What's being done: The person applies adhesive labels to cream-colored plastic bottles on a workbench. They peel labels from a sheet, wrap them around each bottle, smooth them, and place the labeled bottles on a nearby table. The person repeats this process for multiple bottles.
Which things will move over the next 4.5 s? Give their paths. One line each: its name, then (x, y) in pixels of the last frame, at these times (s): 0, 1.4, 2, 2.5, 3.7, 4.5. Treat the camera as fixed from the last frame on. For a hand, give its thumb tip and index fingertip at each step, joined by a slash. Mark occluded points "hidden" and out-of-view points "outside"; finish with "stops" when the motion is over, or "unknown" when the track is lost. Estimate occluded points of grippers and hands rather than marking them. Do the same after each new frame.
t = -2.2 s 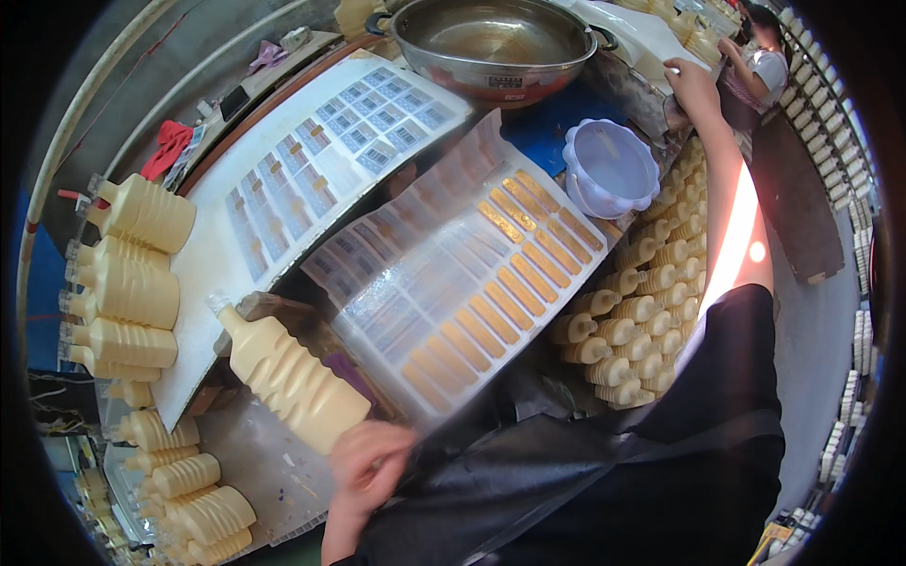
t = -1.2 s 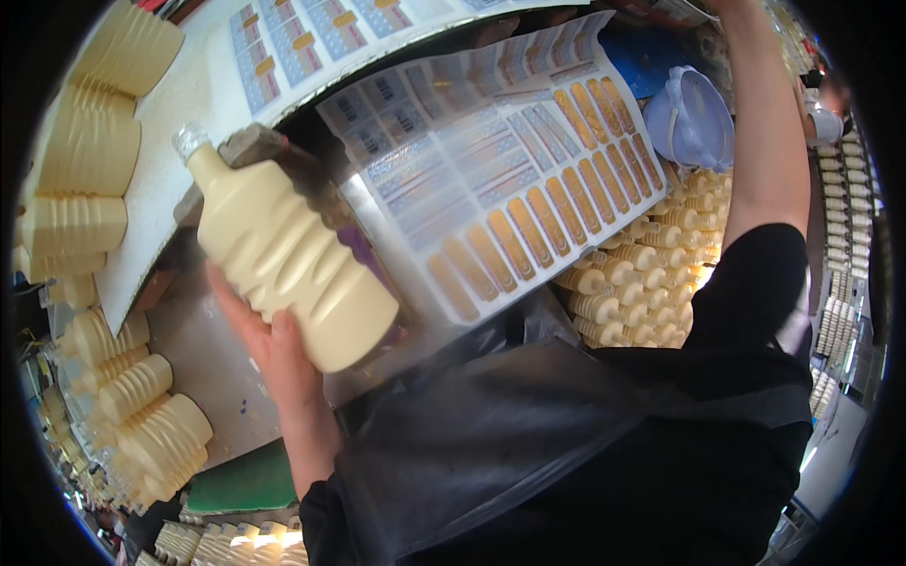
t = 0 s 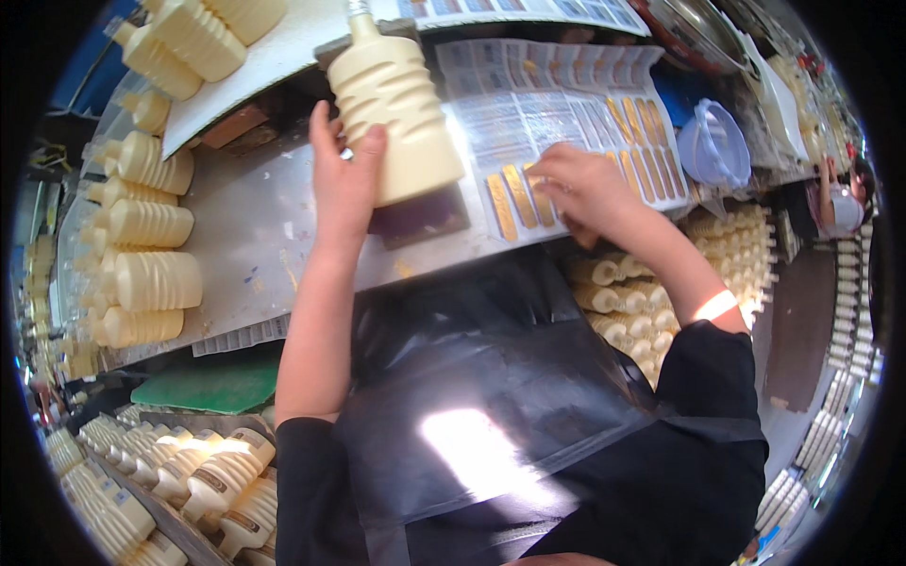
brown scraper card: (580, 231) (474, 126) (460, 105) (465, 112) (462, 119) (458, 120)
gold strip label: (501, 207) (389, 82) (380, 85) (393, 84) stops
left hand: (377, 129)/(335, 108) (375, 76)/(368, 81) (354, 65)/(335, 65) (359, 57)/(350, 65) (345, 60)/(352, 67) (364, 56)/(347, 68)
right hand: (546, 188)/(540, 172) (414, 69)/(413, 77) (400, 59)/(418, 65) (413, 52)/(415, 55) (399, 62)/(415, 59) (394, 64)/(415, 60)

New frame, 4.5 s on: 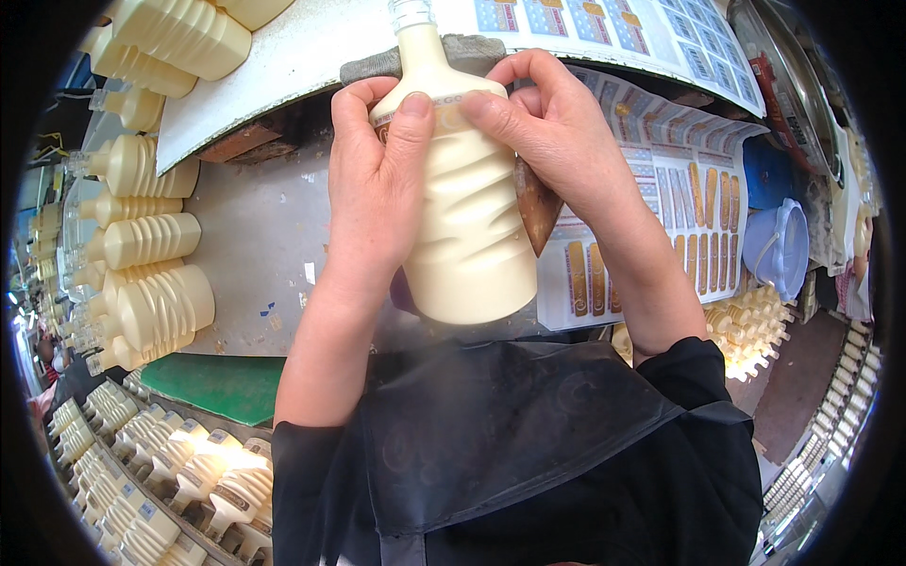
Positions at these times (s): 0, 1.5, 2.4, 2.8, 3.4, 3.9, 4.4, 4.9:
cream ribbed bottle: (462, 195) (464, 192) (461, 193) (463, 191) (481, 189) (483, 183) (472, 189) (444, 192)
brown scraper card: (537, 202) (527, 124) (547, 200) (559, 196) (571, 199) (583, 194) (556, 233) (526, 294)
gold strip label: (444, 117) (448, 117) (453, 117) (456, 115) (479, 112) (481, 115) (463, 117) (429, 118)
left hand: (419, 93)/(391, 88) (416, 94)/(399, 92) (387, 102)/(416, 95) (366, 113)/(424, 92) (407, 112)/(437, 96) (417, 144)/(421, 103) (454, 169)/(427, 108) (399, 169)/(414, 113)
right hand: (463, 104)/(489, 90) (544, 89)/(532, 62) (491, 92)/(485, 92) (501, 88)/(494, 90) (516, 87)/(501, 88) (549, 80)/(512, 96) (506, 155)/(496, 144) (459, 211)/(487, 144)

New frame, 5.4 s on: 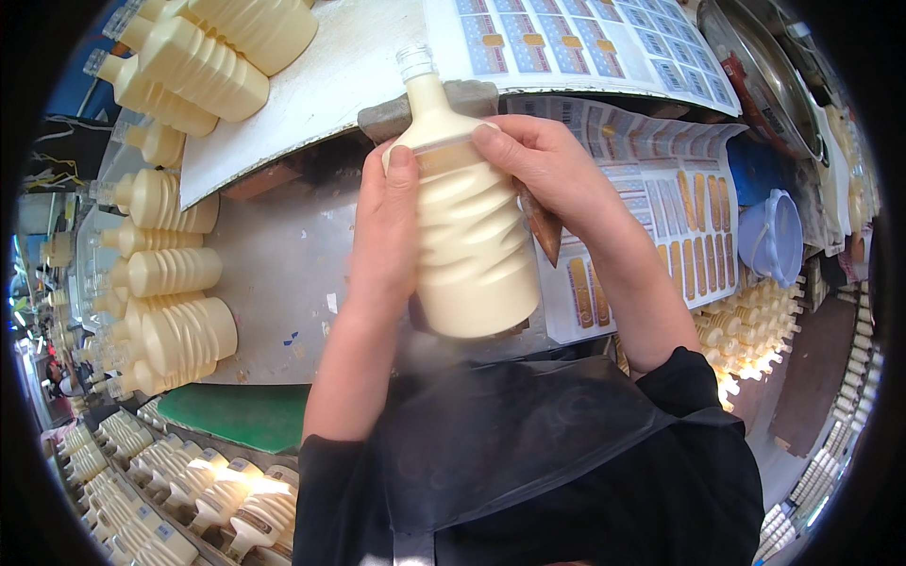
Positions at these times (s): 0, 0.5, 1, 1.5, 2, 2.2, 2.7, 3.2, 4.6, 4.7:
brown scraper card: (545, 226) (542, 224) (542, 225) (519, 130) (542, 129) (437, 196) (423, 177) (546, 223) hidden hidden
gold strip label: (444, 153) (445, 155) (443, 154) (449, 153) (456, 152) (459, 153) (465, 146) (463, 151) (439, 157) (439, 157)
left hand: (392, 146)/(420, 145) (394, 144)/(423, 144) (391, 146)/(421, 144) (394, 145)/(423, 141) (393, 147)/(429, 130) (373, 156)/(428, 134) (363, 155)/(444, 133) (404, 135)/(446, 144) (455, 202)/(439, 146) (460, 203)/(440, 143)
right hand: (471, 128)/(460, 143) (471, 130)/(459, 139) (467, 130)/(458, 138) (523, 108)/(512, 88) (535, 135)/(538, 105) (474, 205)/(461, 184) (464, 194)/(427, 179) (493, 131)/(500, 122) (432, 154)/(399, 130) (430, 178)/(393, 158)

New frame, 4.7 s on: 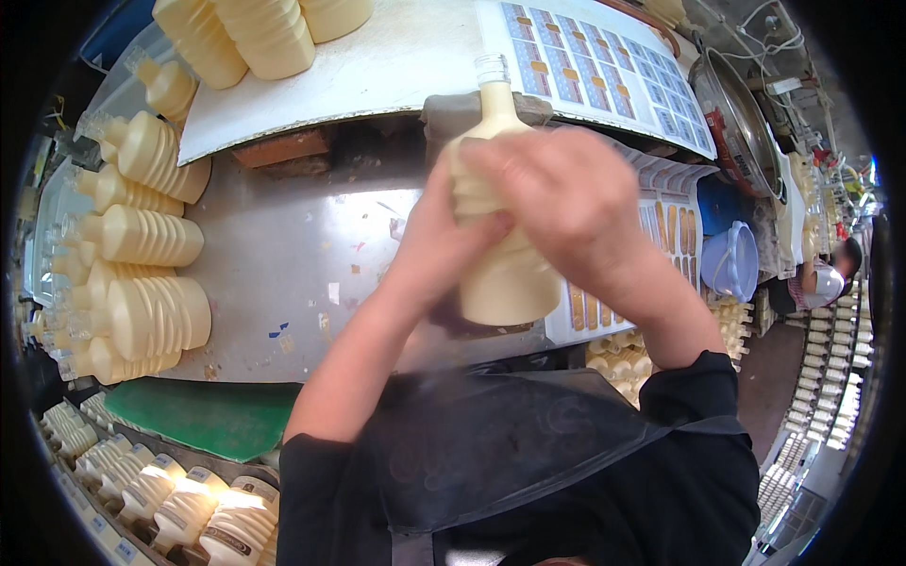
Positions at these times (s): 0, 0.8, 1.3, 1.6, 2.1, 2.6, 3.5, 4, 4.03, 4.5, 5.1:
cream ribbed bottle: (503, 219) (491, 216) (487, 219) (493, 217) (501, 219) (501, 215) (489, 210) (492, 206) (493, 208) (491, 208) (487, 203)
brown scraper card: hidden (545, 114) (539, 118) (539, 117) (500, 93) (536, 110) (637, 189) hidden hidden hidden (555, 332)
gold strip label: (485, 156) (490, 155) (482, 156) (482, 157) (484, 154) (491, 159) (487, 146) (494, 140) (495, 140) (494, 140) (488, 134)
patterned label with gold crest: (621, 91) (621, 91) (621, 91) (621, 91) (621, 91) (621, 91) (631, 117) (503, 286) (502, 285) (502, 277) (494, 272)
left hand: (505, 199)/(483, 145) (444, 139)/(452, 153) (435, 142)/(457, 147) (493, 188)/(462, 149) (535, 202)/(468, 145) (499, 242)/(450, 151) (488, 294)/(419, 223) (485, 308)/(419, 226) (483, 297)/(424, 224) (481, 274)/(432, 225) (462, 269)/(439, 221)
right hand: (501, 168)/(480, 142) (550, 109)/(558, 77) (546, 115)/(555, 85) (557, 110)/(558, 76) (496, 94)/(500, 57) (548, 114)/(557, 75) (629, 141)/(625, 128) (556, 310)/(544, 303) (557, 307)/(544, 301) (564, 281)/(551, 262) (523, 270)/(509, 246)

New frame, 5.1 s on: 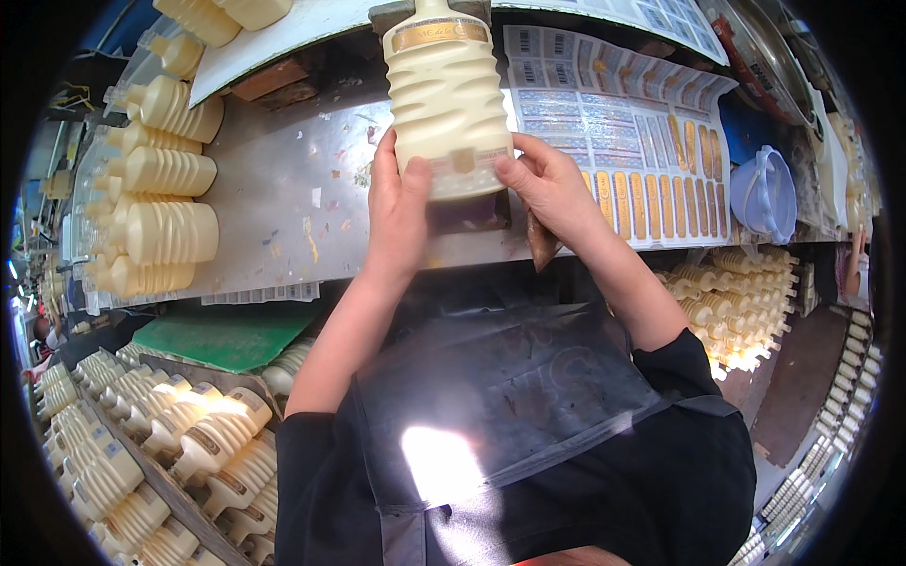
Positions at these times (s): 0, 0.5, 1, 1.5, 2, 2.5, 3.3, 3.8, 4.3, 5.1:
brown scraper card: (541, 238) (541, 235) (536, 237) (533, 237) (540, 237) (537, 215) (535, 239) (559, 236) (561, 228) (565, 261)
patterned label with gold crest: (462, 166) (459, 163) (461, 161) (461, 162) (462, 163) (465, 164) (465, 167) (475, 164) (498, 159) (427, 159)
left hand: (415, 153)/(405, 119) (410, 153)/(397, 119) (449, 154)/(395, 115) (461, 155)/(399, 116) (412, 152)/(397, 118) (432, 153)/(395, 119) (424, 158)/(400, 125) (464, 201)/(407, 131) (476, 195)/(416, 130) (432, 188)/(396, 133)
right hand: (492, 161)/(488, 146) (498, 152)/(494, 135) (496, 149)/(495, 125) (488, 156)/(495, 131) (490, 148)/(495, 124) (478, 140)/(513, 105) (484, 160)/(494, 137) (531, 137)/(518, 135) (534, 135)/(524, 165) (531, 170)/(501, 132)

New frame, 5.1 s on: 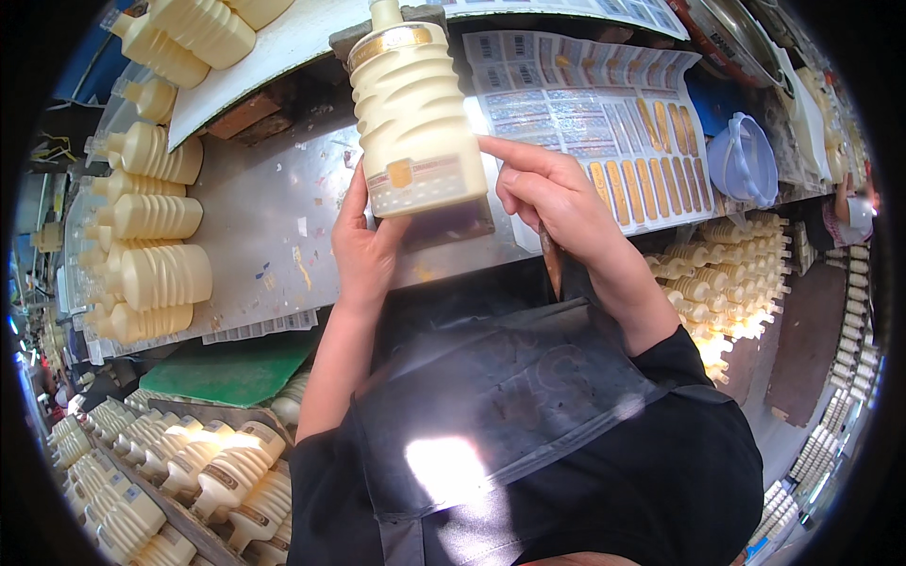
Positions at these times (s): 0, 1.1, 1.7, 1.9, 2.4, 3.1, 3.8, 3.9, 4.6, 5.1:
brown scraper card: (551, 258) (528, 245) (531, 243) (520, 246) (520, 247) (520, 240) (431, 172) (446, 172) (518, 176) (502, 225)
patterned label with gold crest: (403, 177) (445, 177) (440, 178) (438, 178) (437, 179) (438, 179) (427, 189) (443, 179) stops
left hand: (412, 204)/(371, 154) (391, 179)/(387, 157) (382, 178)/(361, 148) (404, 170)/(367, 143) (405, 167)/(370, 145) (404, 167)/(368, 144) (379, 172)/(359, 144) (375, 169)/(359, 143) (380, 176)/(369, 142) (384, 181)/(374, 145)
right hand: (505, 174)/(471, 141) (470, 167)/(466, 150) (479, 155)/(463, 146) (466, 165)/(459, 148) (465, 168)/(462, 151) (481, 153)/(471, 152) (465, 193)/(441, 176) (456, 227)/(430, 218) (524, 148)/(524, 135) (477, 165)/(470, 148)

